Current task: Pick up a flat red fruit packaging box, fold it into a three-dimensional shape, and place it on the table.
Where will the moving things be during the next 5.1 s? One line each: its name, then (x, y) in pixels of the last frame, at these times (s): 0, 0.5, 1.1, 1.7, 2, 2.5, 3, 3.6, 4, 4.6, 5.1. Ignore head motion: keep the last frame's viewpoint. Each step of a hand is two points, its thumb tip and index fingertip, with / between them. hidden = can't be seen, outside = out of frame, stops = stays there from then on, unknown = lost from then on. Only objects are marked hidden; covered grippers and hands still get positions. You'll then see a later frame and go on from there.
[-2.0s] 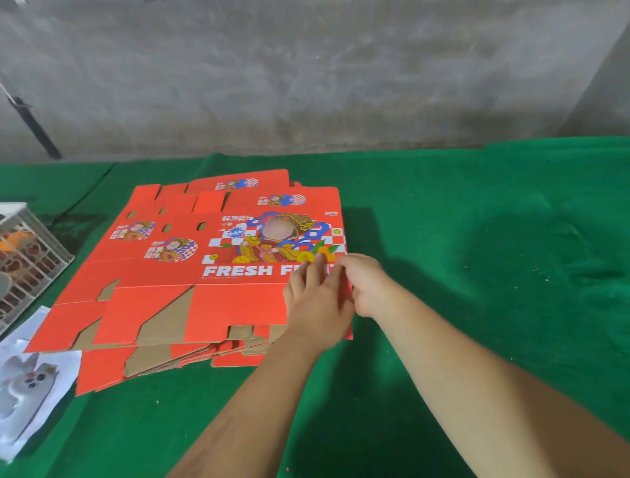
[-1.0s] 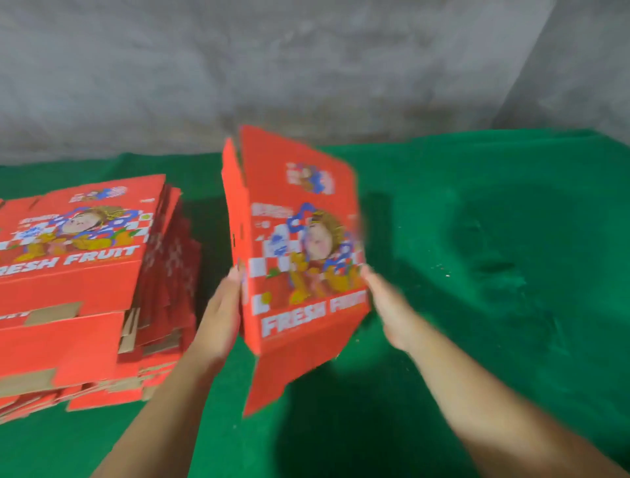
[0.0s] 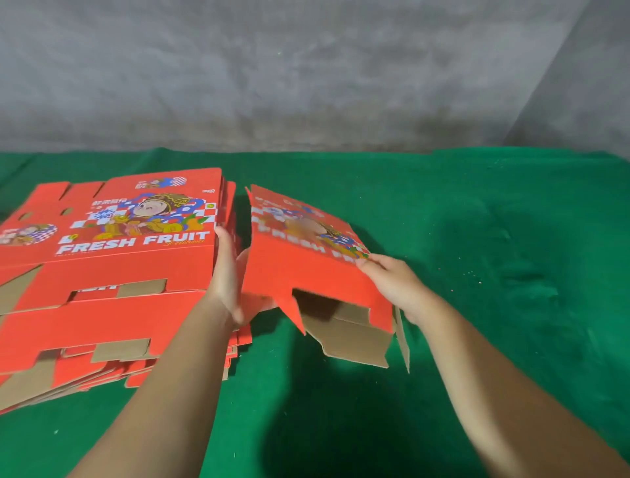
red fruit packaging box: (315, 271) (327, 277) (346, 286) (331, 291) (325, 252) (350, 255) (336, 291) (346, 299) (369, 300) (361, 308) (358, 302)
left hand: (227, 220)/(276, 238) (283, 253)/(273, 279) (309, 278)/(250, 227) (274, 247)/(269, 257) (296, 267)/(293, 273) (367, 299)/(373, 275) (291, 237)/(271, 209) (301, 276)/(289, 286) (301, 256)/(287, 244) (287, 285)/(265, 256) (298, 267)/(300, 254)
right hand: (357, 259)/(356, 262) (353, 267)/(368, 230) (384, 227)/(385, 242) (383, 245)/(390, 230) (320, 288)/(357, 251) (355, 272)/(350, 249) (384, 269)/(379, 240) (402, 270)/(394, 270) (422, 281)/(419, 261) (405, 281)/(395, 245) (370, 285)/(367, 249)

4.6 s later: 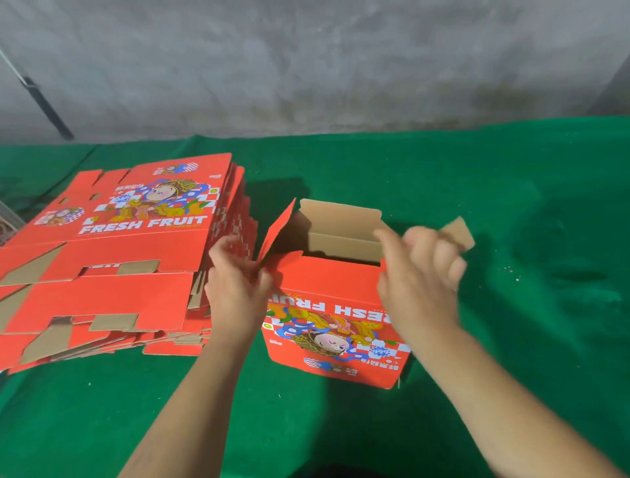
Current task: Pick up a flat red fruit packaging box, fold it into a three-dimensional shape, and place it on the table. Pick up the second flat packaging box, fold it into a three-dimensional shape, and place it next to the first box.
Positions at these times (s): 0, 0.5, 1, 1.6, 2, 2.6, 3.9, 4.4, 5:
red fruit packaging box: (335, 301) (339, 294) (338, 286) (340, 308) (346, 235) (356, 243) (385, 164) stops
red fruit packaging box: (123, 222) (123, 222) (123, 222) (123, 222) (123, 222) (123, 222) (121, 220) (209, 214) (383, 215)
left hand: (267, 272)/(246, 242) (284, 254)/(290, 241) (301, 249)/(296, 213) (316, 267)/(281, 234) (286, 224)/(279, 228) (312, 271)/(293, 262) (225, 233)/(218, 206) (274, 237)/(280, 211) (280, 239)/(244, 222)
right hand: (394, 275)/(384, 234) (357, 276)/(359, 238) (383, 282)/(380, 255) (364, 280)/(389, 248) (413, 204)/(435, 195) (392, 282)/(412, 256) (275, 241)/(274, 227) (272, 217)/(267, 217) (462, 251)/(454, 240)

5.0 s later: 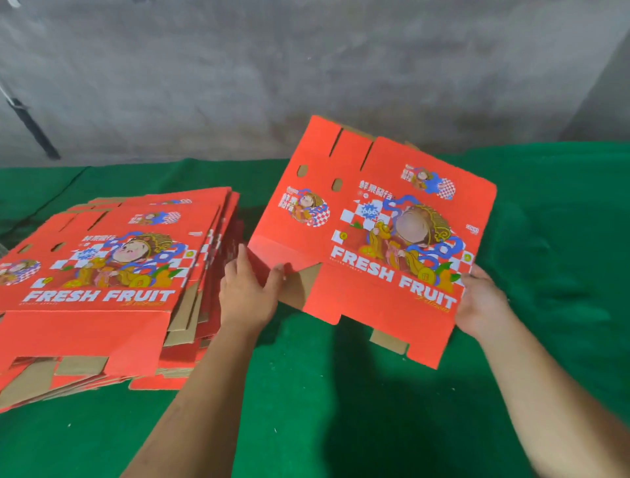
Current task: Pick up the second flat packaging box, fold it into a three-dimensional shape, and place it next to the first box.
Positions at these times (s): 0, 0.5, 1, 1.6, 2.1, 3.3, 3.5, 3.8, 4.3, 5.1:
red fruit packaging box: (379, 241) (370, 304) (357, 306) (351, 287) (356, 280) (342, 299) (351, 297) (369, 286) (356, 291) (348, 291)
left hand: (276, 266)/(239, 249) (281, 290)/(279, 301) (310, 300)/(294, 287) (373, 299)/(324, 252) (345, 299)/(368, 297) (299, 272)/(289, 274) (258, 265)/(268, 262) (238, 246)/(258, 225) (269, 260)/(252, 202) (333, 263)/(312, 220)
right hand: (457, 275)/(448, 264) (427, 292)/(431, 293) (399, 273)/(426, 247) (399, 261)/(400, 267) (412, 270)/(418, 265) (366, 246)/(369, 224) (397, 251)/(398, 249) (416, 255)/(438, 252) (378, 267)/(374, 234) (391, 276)/(394, 266)

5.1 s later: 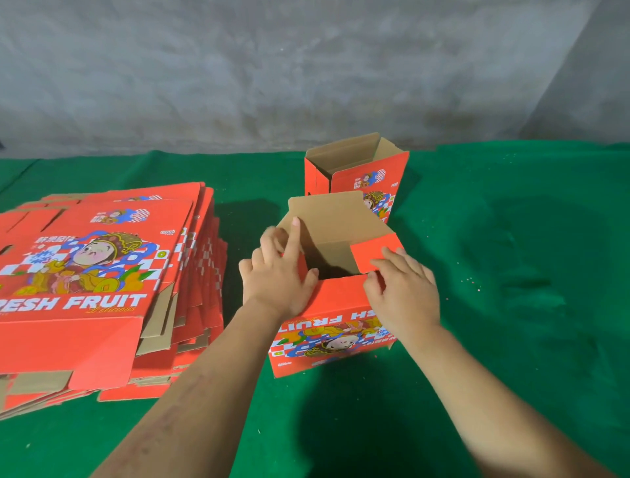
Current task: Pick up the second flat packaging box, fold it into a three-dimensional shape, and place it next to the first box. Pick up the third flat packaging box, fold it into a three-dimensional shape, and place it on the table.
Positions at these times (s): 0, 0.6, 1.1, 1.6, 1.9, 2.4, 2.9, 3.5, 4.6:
red fruit packaging box: (335, 291) (337, 318) (329, 292) (321, 249) (319, 230) (276, 189) (253, 193) stops
red fruit packaging box: (74, 288) (74, 288) (74, 288) (74, 288) (74, 288) (74, 288) (43, 286) (146, 280) (363, 271)
left hand: (316, 261)/(294, 217) (319, 298)/(296, 269) (263, 262)/(255, 240) (266, 288)/(251, 260) (279, 273)/(266, 239) (290, 235)/(295, 233) (192, 242)/(185, 228) (237, 282)/(243, 262) (288, 271)/(289, 260)
right hand: (374, 272)/(375, 262) (357, 287)/(399, 252) (420, 243)/(419, 260) (366, 298)/(383, 287) (356, 289)/(369, 269) (305, 253)/(303, 234) (205, 255)/(202, 253) (248, 254)/(243, 238) (444, 283)/(439, 270)

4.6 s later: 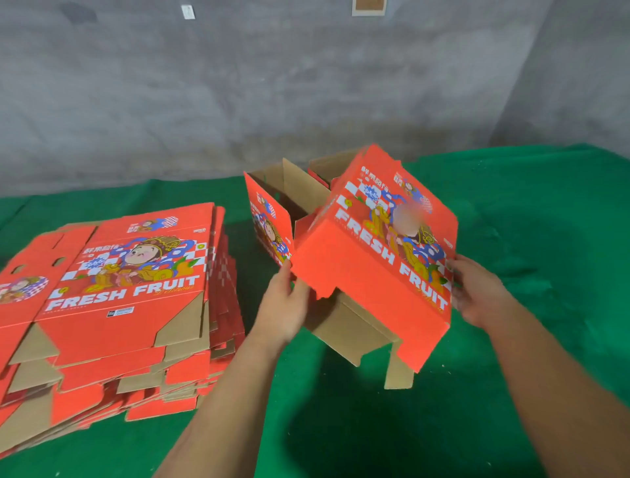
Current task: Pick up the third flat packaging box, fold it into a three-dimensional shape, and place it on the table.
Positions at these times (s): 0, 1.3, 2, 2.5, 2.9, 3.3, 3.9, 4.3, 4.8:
red fruit packaging box: (379, 261) (362, 289) (335, 301) (317, 300) (327, 305) (326, 305) (331, 301) (326, 303) (325, 299)
left hand: (312, 268)/(309, 261) (328, 284)/(325, 254) (290, 254)/(291, 242) (284, 247)/(298, 250) (241, 234)/(285, 277) (271, 242)/(290, 262) (267, 241)/(286, 250) (296, 276)/(277, 244) (297, 277)/(278, 238)
right hand: (446, 271)/(440, 260) (404, 260)/(395, 273) (377, 263)/(401, 249) (376, 275)/(369, 255) (386, 268)/(405, 292) (381, 285)/(398, 234) (390, 297)/(386, 277) (332, 313)/(324, 285) (352, 305)/(355, 284)

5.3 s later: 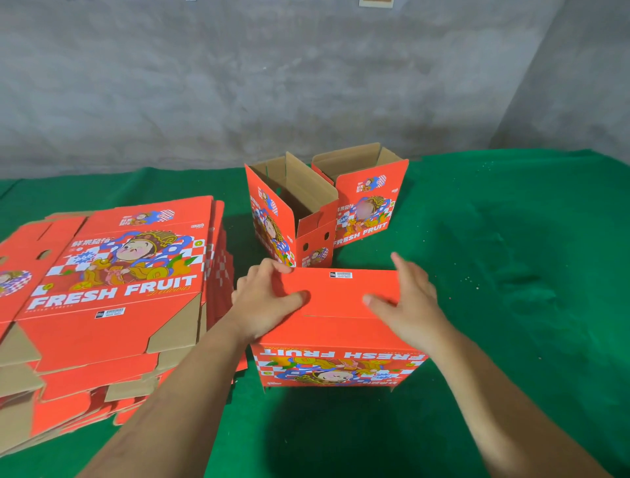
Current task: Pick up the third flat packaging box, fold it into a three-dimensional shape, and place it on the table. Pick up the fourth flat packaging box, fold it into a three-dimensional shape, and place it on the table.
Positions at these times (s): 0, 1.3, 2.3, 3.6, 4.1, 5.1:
red fruit packaging box: (338, 325) (362, 291) (321, 213) hidden hidden (284, 228)
red fruit packaging box: (98, 283) (98, 283) (98, 283) (230, 238) (344, 236) (385, 272)
left hand: (308, 291)/(289, 274) (317, 314)/(314, 287) (297, 274)/(300, 262) (221, 304)/(196, 278) (238, 269)/(213, 256) (310, 297)/(297, 277)
right hand: (370, 289)/(388, 264) (414, 297)/(414, 287) (332, 273)/(328, 257) (321, 253)/(314, 240) (434, 280)/(428, 266) (447, 307)/(440, 304)

